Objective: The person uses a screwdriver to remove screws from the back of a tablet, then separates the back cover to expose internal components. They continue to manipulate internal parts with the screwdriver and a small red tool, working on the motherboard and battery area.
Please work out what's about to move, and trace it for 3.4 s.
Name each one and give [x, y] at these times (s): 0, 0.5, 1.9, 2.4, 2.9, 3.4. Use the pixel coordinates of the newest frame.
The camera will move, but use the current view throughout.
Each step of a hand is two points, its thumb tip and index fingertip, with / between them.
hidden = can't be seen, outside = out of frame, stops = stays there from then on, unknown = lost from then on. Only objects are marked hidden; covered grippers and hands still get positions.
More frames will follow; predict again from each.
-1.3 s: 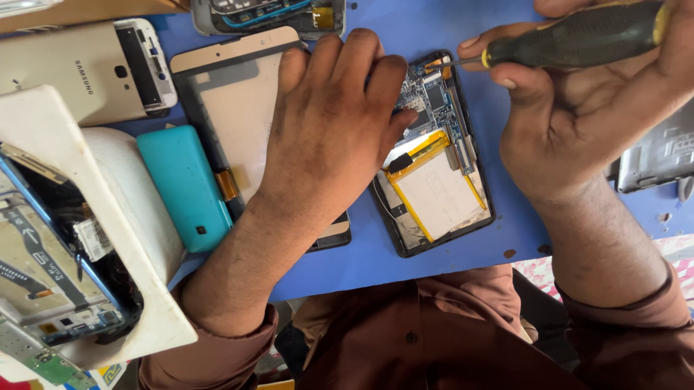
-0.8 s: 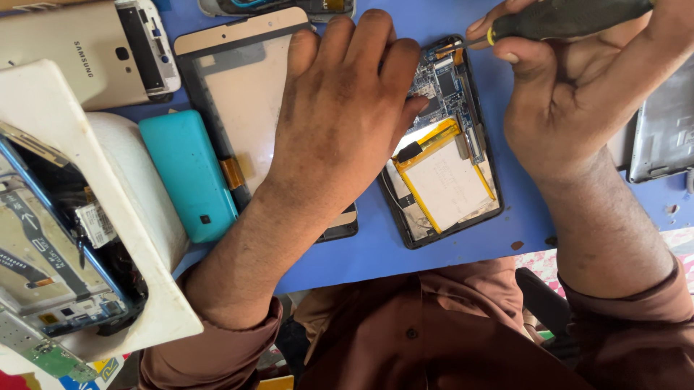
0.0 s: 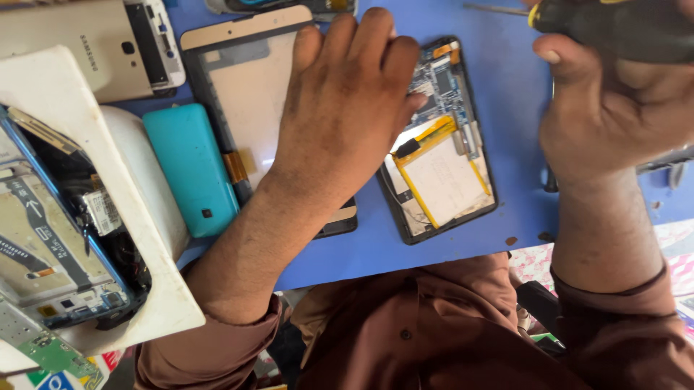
black and yellow screwdriver: [591, 24] [624, 150] [649, 149] stops
dark grey tablet back cover: [661, 117] [661, 117] outside outside outside outside
left hand: [421, 100]/[402, 62] [443, 92]/[441, 38] [463, 71]/[457, 14] [481, 84]/[489, 15] [490, 77]/[507, 5] [508, 81]/[527, 8]
right hand: [545, 50]/[621, 5] [592, 142]/[647, 150] outside outside outside outside

